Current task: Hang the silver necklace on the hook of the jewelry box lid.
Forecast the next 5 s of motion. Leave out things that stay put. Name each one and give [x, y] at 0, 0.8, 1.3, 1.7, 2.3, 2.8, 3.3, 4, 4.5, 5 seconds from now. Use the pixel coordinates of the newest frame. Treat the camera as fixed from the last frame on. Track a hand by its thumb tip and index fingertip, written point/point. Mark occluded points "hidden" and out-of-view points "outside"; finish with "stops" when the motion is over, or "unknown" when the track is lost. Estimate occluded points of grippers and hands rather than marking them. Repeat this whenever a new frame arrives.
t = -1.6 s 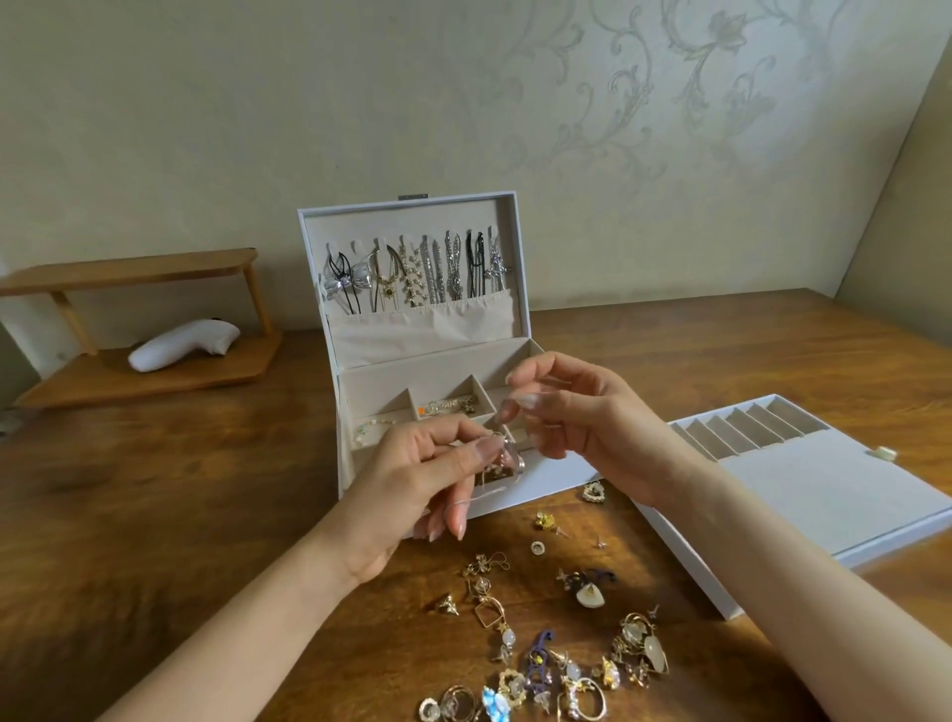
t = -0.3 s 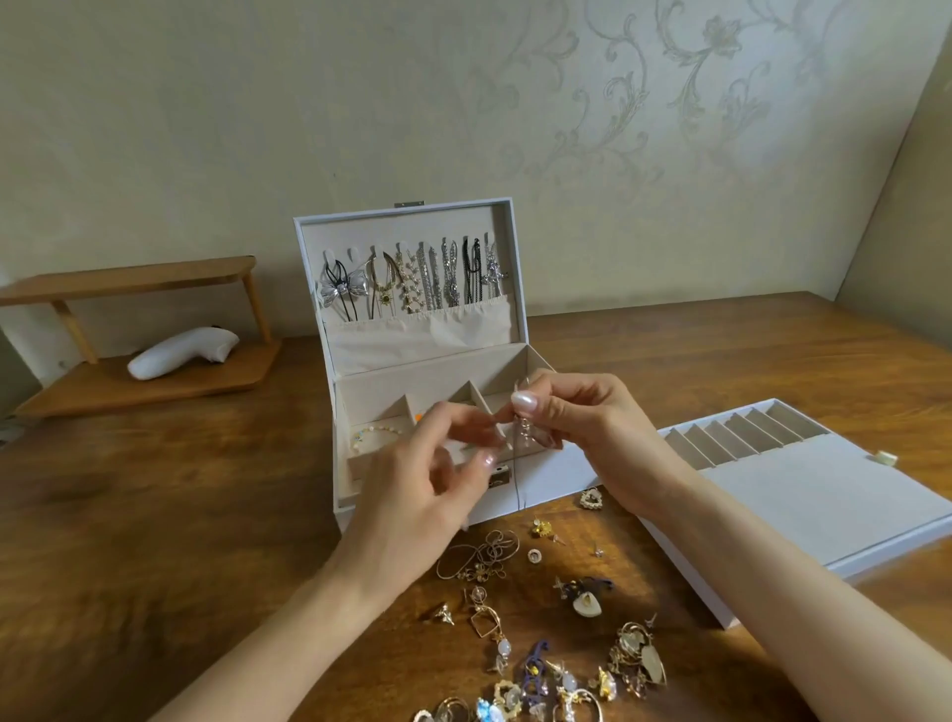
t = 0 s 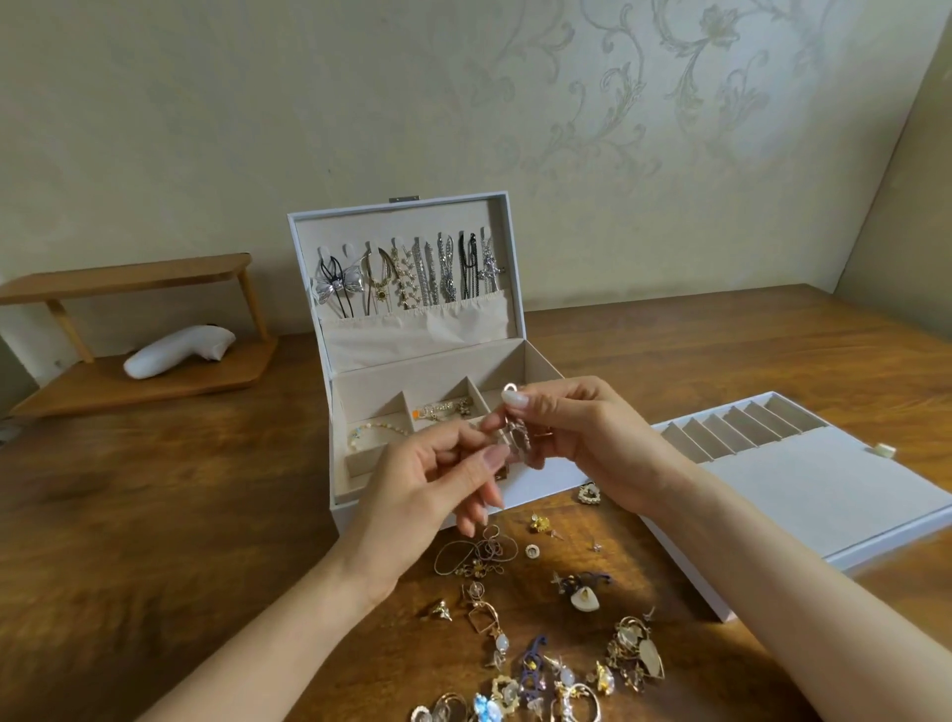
silver necklace: [512, 441] [472, 391] [445, 368] [425, 369] [448, 400] [438, 367] [445, 377] [447, 327] [435, 318] [436, 330]
left hand: [505, 463]/[507, 470] [427, 340]/[444, 361] [389, 242]/[397, 263] [370, 197]/[386, 216] [445, 398]/[454, 378] [436, 384]/[433, 343] [444, 377]/[439, 340] [404, 307]/[405, 297] [387, 289]/[377, 269] [382, 292]/[377, 275]
right hand: [502, 400]/[482, 428] [502, 415]/[508, 427] [492, 483]/[504, 472] [463, 465]/[440, 466] [457, 379]/[452, 362] [444, 375]/[458, 376] [448, 379]/[461, 386] [548, 425]/[563, 431] [545, 387]/[560, 399] [546, 414]/[563, 410]

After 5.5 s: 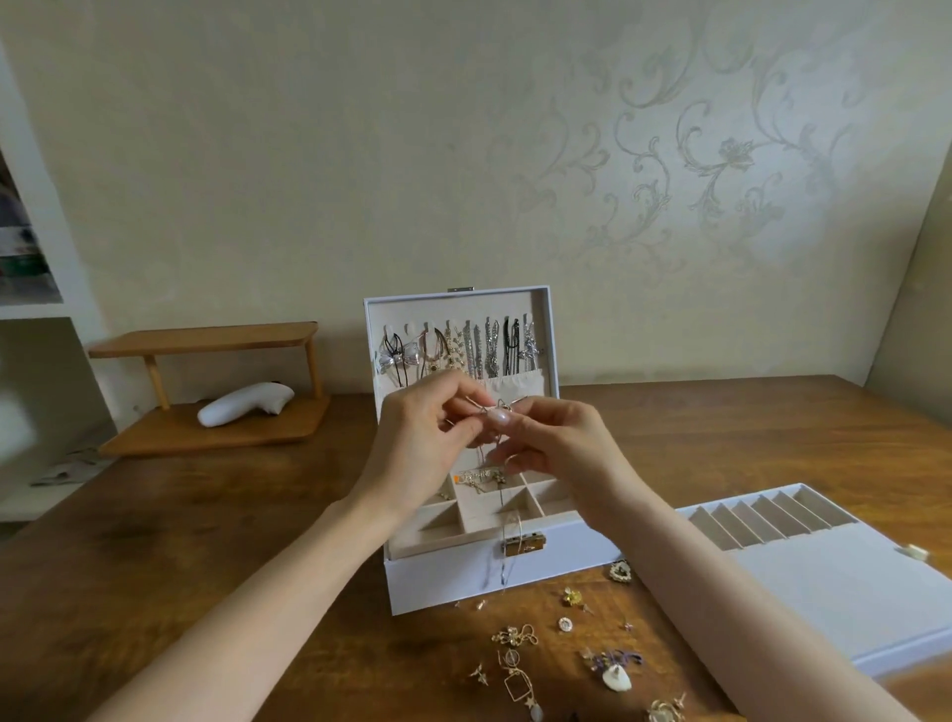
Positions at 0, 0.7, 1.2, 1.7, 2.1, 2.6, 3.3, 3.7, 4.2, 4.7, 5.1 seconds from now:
silver necklace: [497, 447] [489, 436] [484, 444] [461, 453] [427, 430] [430, 412] [428, 402] [428, 397] [425, 398] [428, 412] [432, 413]
left hand: [488, 420]/[493, 402] [448, 378]/[443, 385] [465, 403]/[459, 406] [431, 316]/[429, 319] [410, 307]/[408, 311] [413, 324]/[409, 331] [409, 317]/[405, 323] [389, 311]/[385, 322] [399, 318]/[392, 321] [399, 380]/[396, 356] [388, 376]/[398, 358]
right hand: [488, 422]/[488, 432] [492, 450]/[484, 457] [492, 456]/[477, 469] [432, 401]/[422, 416] [419, 394]/[404, 400] [418, 379]/[408, 400] [428, 337]/[425, 338] [424, 327]/[418, 330] [423, 343]/[422, 348] [425, 369]/[423, 367] [434, 368]/[430, 368]

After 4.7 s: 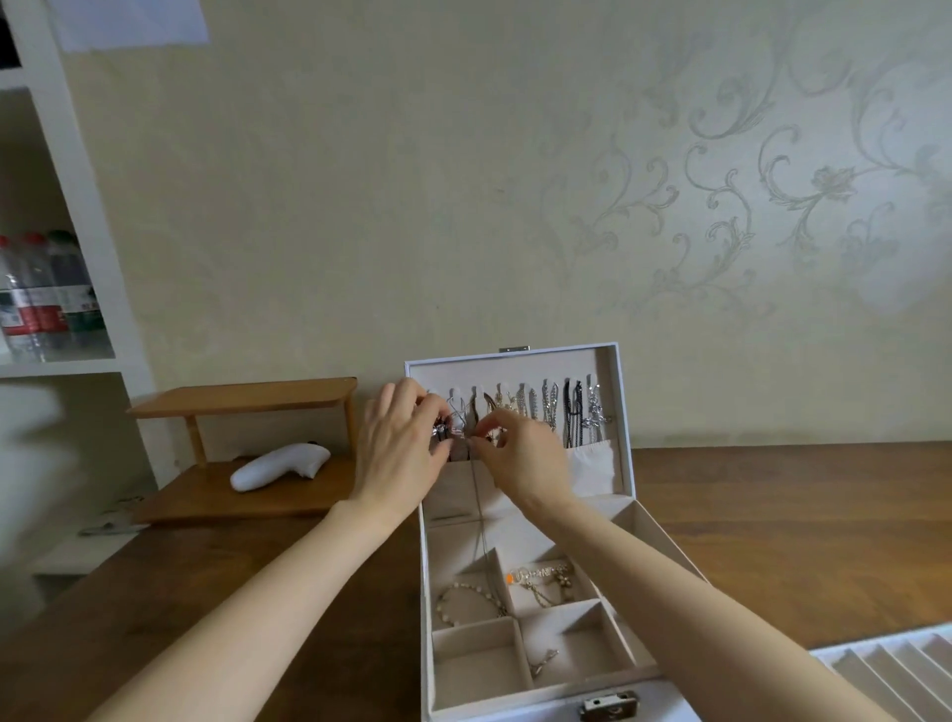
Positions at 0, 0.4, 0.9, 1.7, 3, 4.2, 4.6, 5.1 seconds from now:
silver necklace: [476, 491] [481, 493] [474, 492] [517, 502] [542, 542] [490, 432] [496, 426] [485, 434]
left hand: [443, 451]/[440, 424] [431, 447]/[443, 427] [442, 440]/[440, 417] [443, 500]/[439, 479] [462, 484]/[467, 478] [459, 492]/[463, 462] [459, 520]/[451, 474] [458, 507]/[457, 491]
right hand: [472, 439]/[471, 436] [484, 438]/[478, 437] [479, 444]/[471, 441] [515, 444]/[514, 448] [547, 504]/[547, 507] [512, 421]/[495, 410] [518, 382]/[517, 372] [500, 403]/[491, 393]

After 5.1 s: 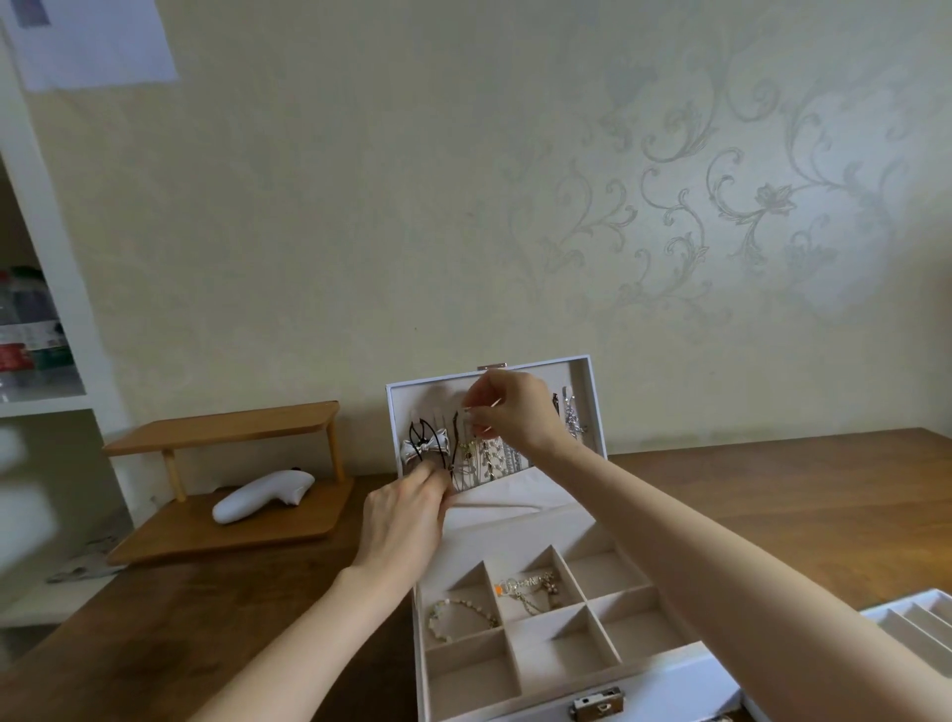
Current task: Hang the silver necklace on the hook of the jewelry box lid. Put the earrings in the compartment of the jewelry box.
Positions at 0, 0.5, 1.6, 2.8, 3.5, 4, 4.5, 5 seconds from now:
left hand: [445, 524]/[442, 508] [420, 509]/[446, 501] [403, 544]/[433, 506] [549, 592]/[553, 557] outside/[499, 712] [553, 721]/[492, 701] [534, 670]/[477, 662] [545, 678]/[506, 635]
right hand: [480, 420]/[471, 411] [495, 479]/[472, 483] [499, 496]/[468, 479] [686, 547]/[648, 523] [717, 604]/[700, 595] [725, 611]/[726, 611] [792, 638]/[767, 632] outside

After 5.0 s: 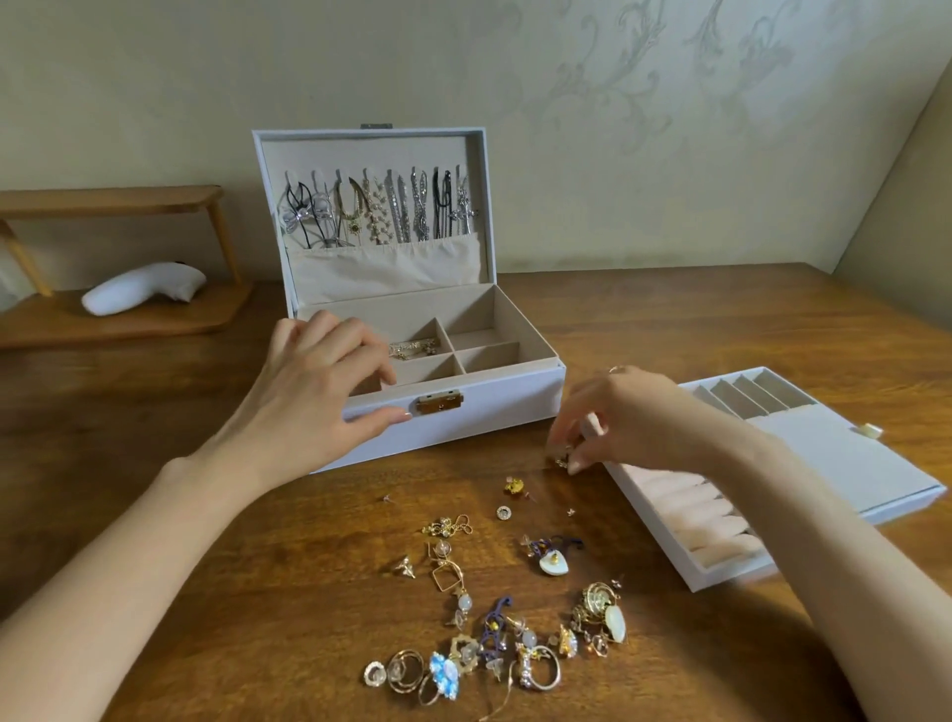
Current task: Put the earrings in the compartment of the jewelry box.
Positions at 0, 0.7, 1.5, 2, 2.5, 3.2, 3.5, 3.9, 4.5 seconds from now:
white jewelry tray: [759, 469] [759, 469] [759, 469] [759, 469] [731, 461] [586, 556] [559, 562] stops
pearl and gold hoop earring: [565, 460] [582, 417] [560, 430] [586, 403] [604, 419] [629, 444] [518, 416] [506, 427] [494, 467]
pile of earrings and rings: [495, 625] [492, 658] [392, 637] [404, 513] [359, 520] [285, 534] stops
left hand: [413, 412]/[385, 387] [649, 692]/[701, 604] [536, 515]/[540, 475] [494, 666]/[548, 575] [488, 495]/[505, 450] [389, 475]/[402, 461] [503, 415]/[508, 386] [499, 429]/[497, 407] [472, 454]/[489, 453]
right hand: [562, 467]/[546, 450] [582, 425]/[591, 407] [560, 440]/[573, 421] [581, 407]/[597, 400] [749, 377]/[760, 374] [628, 447]/[639, 436] [520, 418]/[525, 406] [515, 421]/[530, 417] [516, 472]/[506, 460]

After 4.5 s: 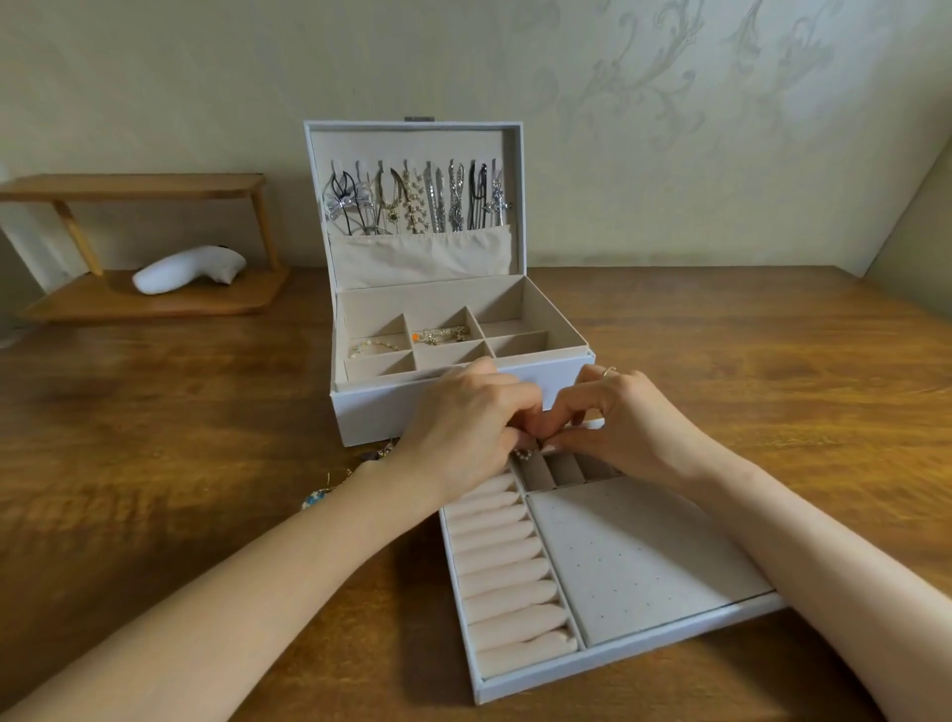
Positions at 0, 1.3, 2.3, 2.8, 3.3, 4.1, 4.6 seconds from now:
white tray cover flap with tab: [647, 554] [647, 554] [647, 554] [647, 554] [647, 554] [647, 554] [674, 534]
white triangular earring: hidden hidden [385, 460] [400, 423] [416, 382] [648, 393] hidden
left hand: [506, 434]/[523, 433] [504, 422]/[522, 425] [388, 450]/[382, 436] [402, 450]/[411, 441] [406, 381]/[402, 395] [570, 527]/[559, 477] [641, 593]/[635, 468]
right hand: [546, 453]/[538, 442] [553, 430]/[549, 428] [523, 409]/[519, 412] [420, 415]/[411, 419] [426, 429]/[424, 390] [636, 405]/[628, 391] [755, 508]/[760, 498]

